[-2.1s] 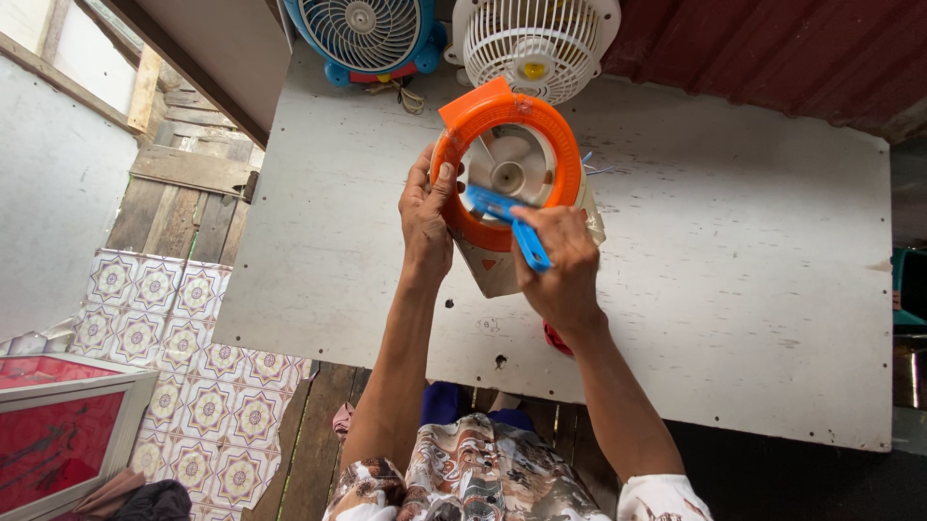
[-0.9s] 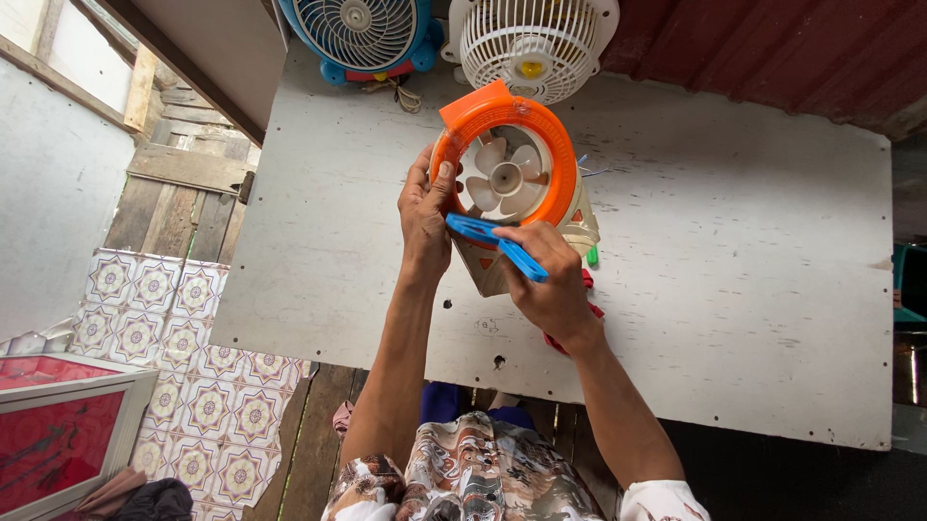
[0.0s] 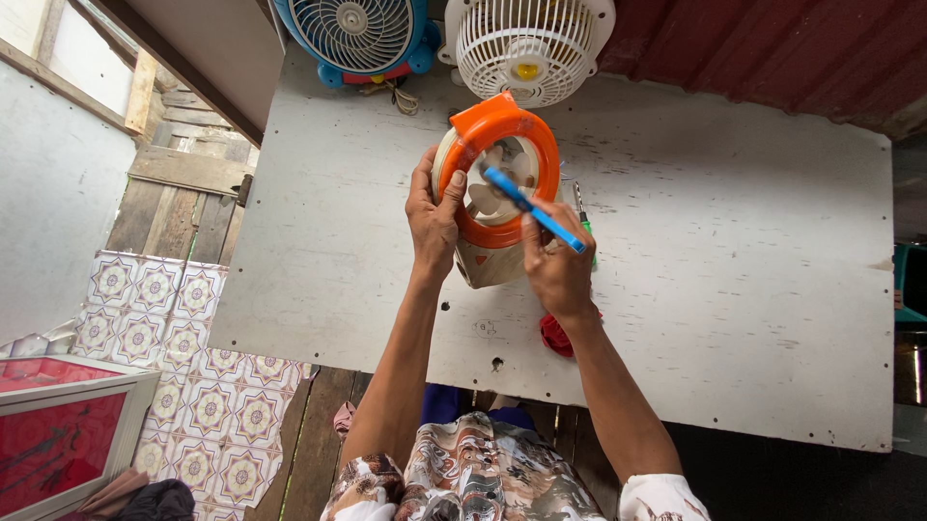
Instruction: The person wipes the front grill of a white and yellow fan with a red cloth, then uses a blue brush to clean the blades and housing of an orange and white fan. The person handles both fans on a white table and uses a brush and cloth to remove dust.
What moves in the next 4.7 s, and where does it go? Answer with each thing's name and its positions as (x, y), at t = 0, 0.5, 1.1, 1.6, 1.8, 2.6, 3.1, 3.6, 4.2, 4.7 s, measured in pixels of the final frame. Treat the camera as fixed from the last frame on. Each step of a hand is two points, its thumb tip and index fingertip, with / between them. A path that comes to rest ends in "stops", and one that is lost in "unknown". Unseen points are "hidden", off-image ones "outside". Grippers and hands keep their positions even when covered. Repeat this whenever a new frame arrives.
orange and white fan: (497, 185) (504, 198) (507, 210) (509, 211) (508, 211) (507, 222) stops
blue hand brush: (529, 205) (535, 200) (538, 197) (551, 173) (580, 164) (556, 179) (531, 185) (537, 182) (540, 177) (524, 173)
left hand: (457, 174)/(444, 147) (458, 176)/(451, 153) (465, 178)/(466, 164) (470, 171)/(474, 160) (470, 172)/(472, 161) (470, 180)/(480, 177) (470, 183)/(467, 176) (474, 187)/(468, 175) (483, 196)/(471, 174) (475, 182)/(464, 163)
right hand: (524, 214)/(523, 200) (532, 209)/(536, 198) (540, 203)/(538, 214) (553, 174)/(556, 200) (580, 164)/(574, 185) (556, 179)/(553, 203) (533, 190)/(534, 208) (537, 177)/(541, 189) (538, 177)/(543, 202) (525, 177)/(531, 203)

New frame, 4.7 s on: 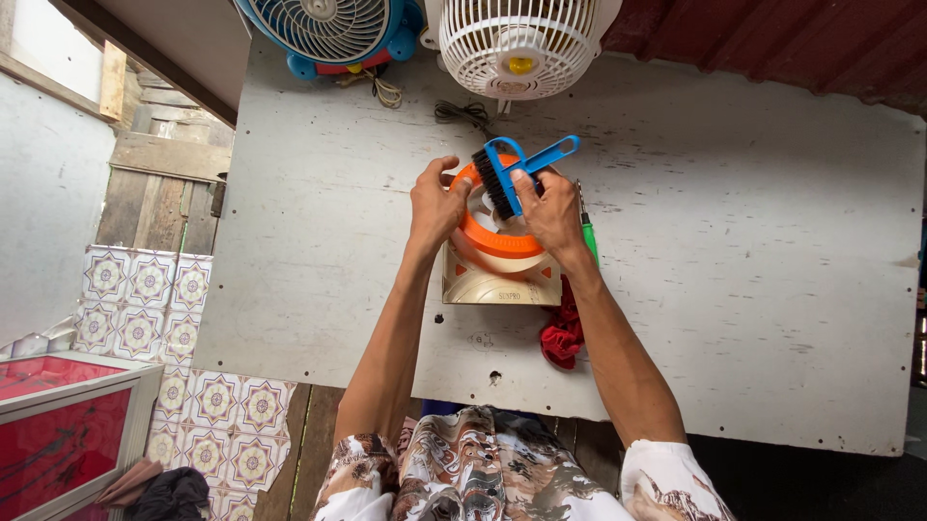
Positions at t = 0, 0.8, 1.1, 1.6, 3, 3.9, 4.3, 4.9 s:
blue hand brush: (517, 171) (552, 184) (555, 187) (540, 202) (531, 189) (507, 190) (513, 198) (560, 215)
left hand: (465, 181)/(454, 159) (467, 183)/(461, 155) (474, 175)/(458, 140) (466, 154)/(445, 121) (460, 161)/(427, 124) (463, 231)/(441, 199) (461, 229)/(441, 200) (487, 238)/(484, 210)
right hand: (518, 176)/(525, 203) (547, 184)/(543, 199) (552, 196)/(539, 201) (536, 210)/(534, 219) (526, 189)/(530, 216) (508, 190)/(510, 210) (513, 198)/(518, 221) (553, 212)/(557, 231)

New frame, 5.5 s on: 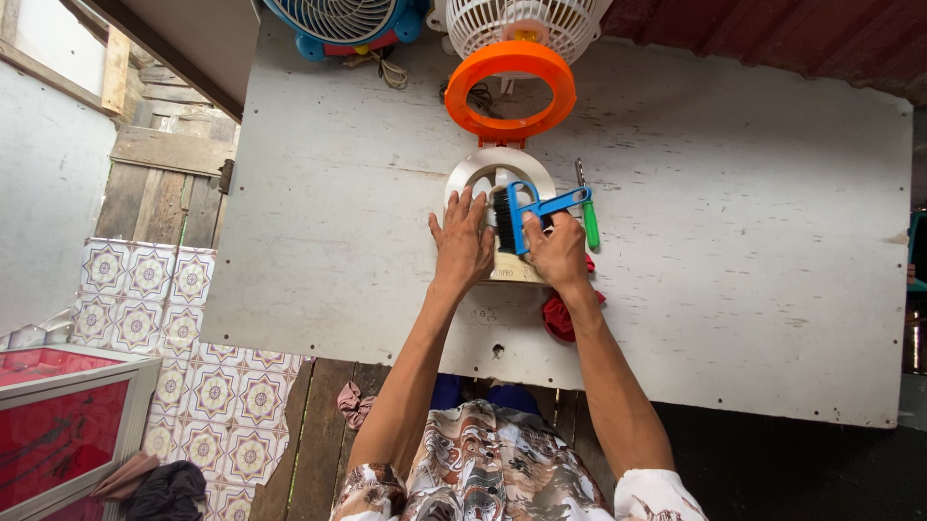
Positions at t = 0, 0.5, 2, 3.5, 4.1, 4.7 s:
blue hand brush: (532, 213) (550, 200) (545, 180) (558, 181) (538, 181) (550, 171)
left hand: (487, 234)/(481, 196) (479, 236)/(481, 195) (496, 212)/(492, 186) (479, 208)/(448, 176) (505, 224)/(456, 179) (484, 210)/(455, 171)
right hand: (528, 215)/(533, 224) (545, 201)/(545, 219) (547, 179)/(551, 189) (551, 180)/(558, 203) (539, 183)/(544, 202) (548, 172)/(548, 192)

